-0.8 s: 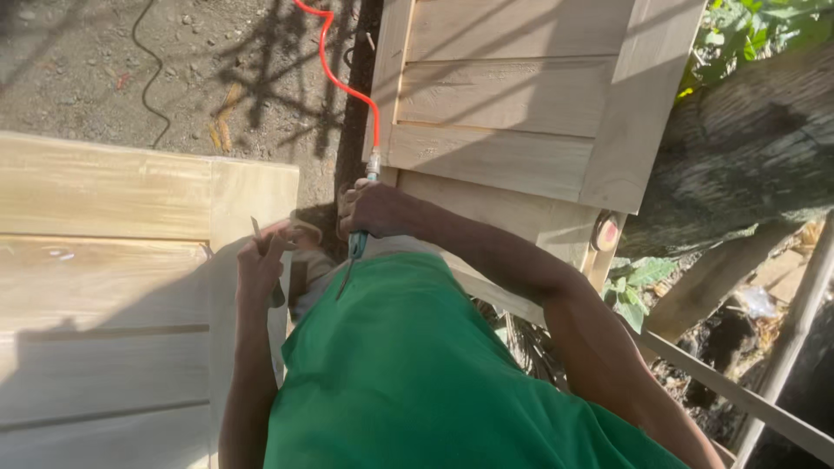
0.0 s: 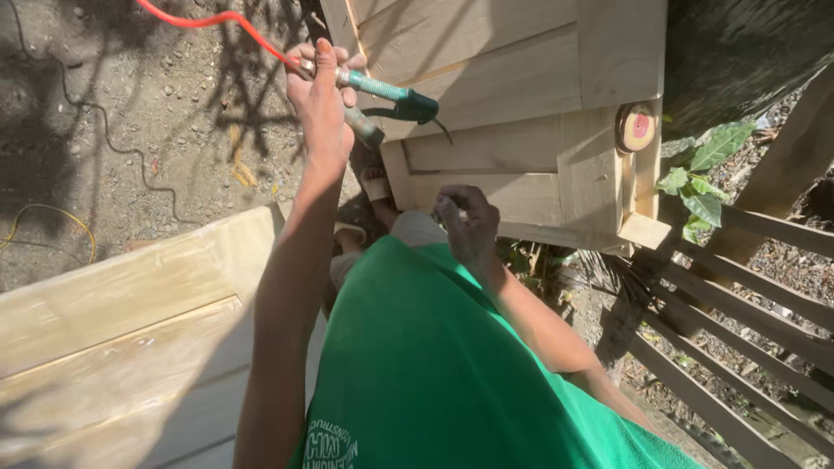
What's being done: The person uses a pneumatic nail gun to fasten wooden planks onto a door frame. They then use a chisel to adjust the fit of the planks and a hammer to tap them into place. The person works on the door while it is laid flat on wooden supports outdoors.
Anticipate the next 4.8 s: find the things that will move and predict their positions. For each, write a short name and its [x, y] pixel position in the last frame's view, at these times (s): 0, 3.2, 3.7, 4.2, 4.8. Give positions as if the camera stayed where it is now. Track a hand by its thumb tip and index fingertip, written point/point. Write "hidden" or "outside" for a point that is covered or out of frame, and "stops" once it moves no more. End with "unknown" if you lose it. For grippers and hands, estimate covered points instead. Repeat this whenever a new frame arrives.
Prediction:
teal air blow gun with orange hose: [388, 95] hidden outside hidden hidden
metal chisel: [352, 119] [307, 225] [271, 187] [183, 118] [2, 48]
left hand: [322, 60]/[321, 70] [317, 225]/[309, 212] [276, 181]/[284, 179] [189, 115]/[196, 116] outside/[14, 37]

